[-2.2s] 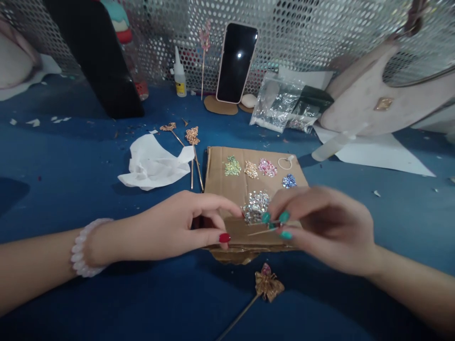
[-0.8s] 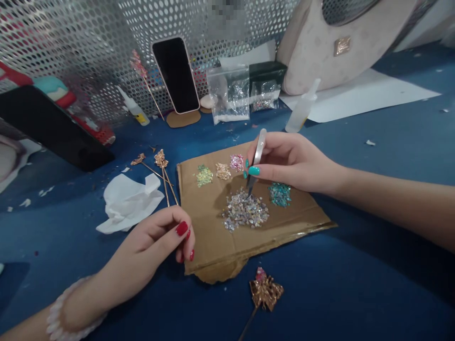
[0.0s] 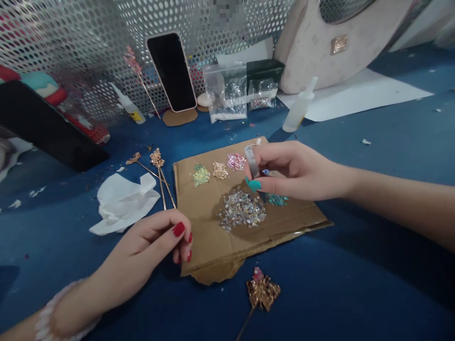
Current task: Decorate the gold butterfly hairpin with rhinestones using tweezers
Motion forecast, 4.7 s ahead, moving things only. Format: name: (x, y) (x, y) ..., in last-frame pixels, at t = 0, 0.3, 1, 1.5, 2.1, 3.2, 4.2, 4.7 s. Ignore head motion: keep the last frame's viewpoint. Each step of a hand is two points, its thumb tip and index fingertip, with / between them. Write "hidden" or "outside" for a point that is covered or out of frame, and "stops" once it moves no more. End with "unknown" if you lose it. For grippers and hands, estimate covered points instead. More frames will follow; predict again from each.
metal tweezers: (255, 172) (250, 189) (255, 212) (253, 213) (256, 177) (259, 187) (293, 196) (304, 210)
left hand: (189, 223)/(188, 247) (190, 225)/(190, 245) (190, 230)/(190, 249) (189, 230)/(190, 248) (188, 230)/(192, 250) (188, 232)/(194, 251) (190, 240)/(194, 259) (192, 250)/(194, 261)
right hand: (251, 185)/(255, 185) (253, 203)/(261, 206) (255, 226)/(265, 230) (254, 228)/(259, 234) (254, 194)/(256, 192) (257, 203)/(265, 203) (280, 211)/(276, 212) (298, 219)/(284, 215)

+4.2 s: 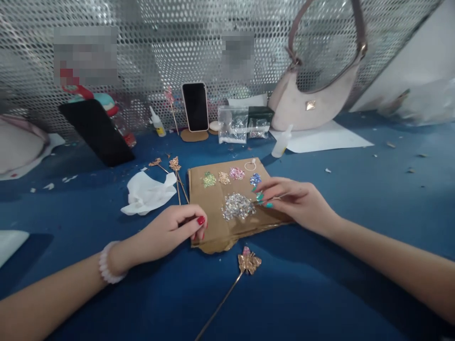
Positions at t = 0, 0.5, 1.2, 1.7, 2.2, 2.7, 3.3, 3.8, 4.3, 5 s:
metal tweezers: (272, 193) (279, 206) (275, 205) (275, 203) (277, 201) (278, 199) (277, 202) (281, 193) (278, 186) (277, 192)
left hand: (202, 219)/(203, 233) (204, 223)/(203, 234) (200, 229)/(202, 234) (199, 229)/(202, 235) (201, 229)/(202, 235) (202, 225)/(202, 232) stops
right hand: (263, 202)/(261, 203) (275, 211)/(267, 209) (272, 209)/(266, 208) (272, 208)/(267, 208) (273, 207)/(268, 209) (273, 204)/(269, 204) (272, 206)/(267, 210) (275, 198)/(271, 198) (276, 188)/(272, 188) (274, 194)/(269, 195)

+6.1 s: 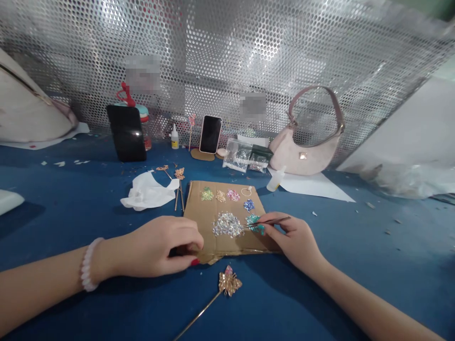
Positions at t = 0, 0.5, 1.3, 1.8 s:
metal tweezers: (267, 223) (266, 224) (268, 226) (270, 232)
left hand: (191, 255)/(192, 257) (196, 259)/(195, 262) (187, 263)/(187, 270) (187, 269)/(184, 274)
right hand: (264, 224)/(258, 226) (263, 225)/(257, 227) (264, 228)/(258, 230) (263, 235)/(260, 236)

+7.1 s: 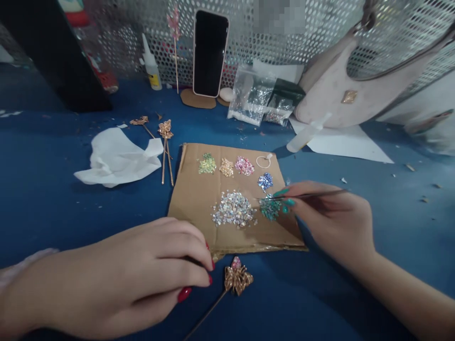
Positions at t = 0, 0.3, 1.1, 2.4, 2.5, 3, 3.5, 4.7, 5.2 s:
metal tweezers: (302, 196) (269, 161) (286, 194) (281, 193) (284, 189) (290, 185) (287, 182) (282, 192) (279, 192)
right hand: (283, 198)/(282, 197) (258, 169)/(253, 166) (278, 197)/(272, 197) (275, 195)/(267, 199) (277, 193)/(268, 193) (283, 191)/(271, 190) (282, 187)/(272, 187) (277, 196)/(264, 192) (276, 195)/(265, 201)

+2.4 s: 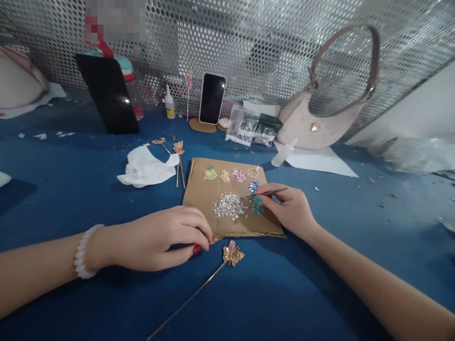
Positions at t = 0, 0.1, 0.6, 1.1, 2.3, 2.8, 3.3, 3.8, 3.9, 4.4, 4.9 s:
metal tweezers: (264, 193) (266, 190) (270, 188) (268, 186) (265, 192) (263, 192) (262, 194) (261, 192) (262, 192) (266, 187) (269, 183)
left hand: (196, 245)/(212, 255) (197, 245)/(212, 255) (199, 248)/(212, 258) (199, 247)/(210, 258) (196, 215)/(207, 227) stops
right hand: (260, 195)/(255, 198) (262, 193)/(256, 195) (265, 191)/(258, 192) (265, 189)/(259, 190) (261, 195)/(253, 193) (261, 195)/(254, 200) (260, 196)/(252, 200) (258, 195)/(251, 201) (258, 194)/(250, 198) (261, 188)/(257, 194) (266, 185)/(262, 182)

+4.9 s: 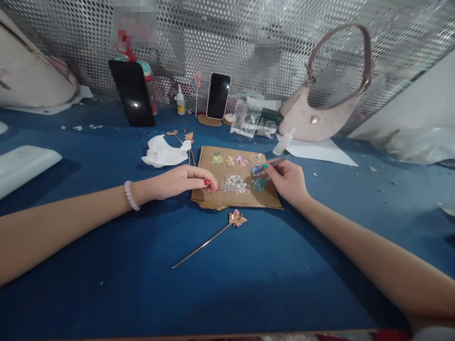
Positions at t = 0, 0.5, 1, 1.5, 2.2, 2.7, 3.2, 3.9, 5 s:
metal tweezers: (269, 165) (269, 165) (271, 165) (261, 176) (262, 174) (263, 172) (262, 172) (261, 171) (282, 177)
right hand: (267, 166)/(263, 165) (266, 167)/(262, 167) (266, 167)/(262, 166) (258, 176)/(250, 175) (259, 176)/(251, 175) (260, 174)/(251, 176) (259, 174)/(251, 176) (257, 172)/(251, 173) (278, 178)/(272, 179)

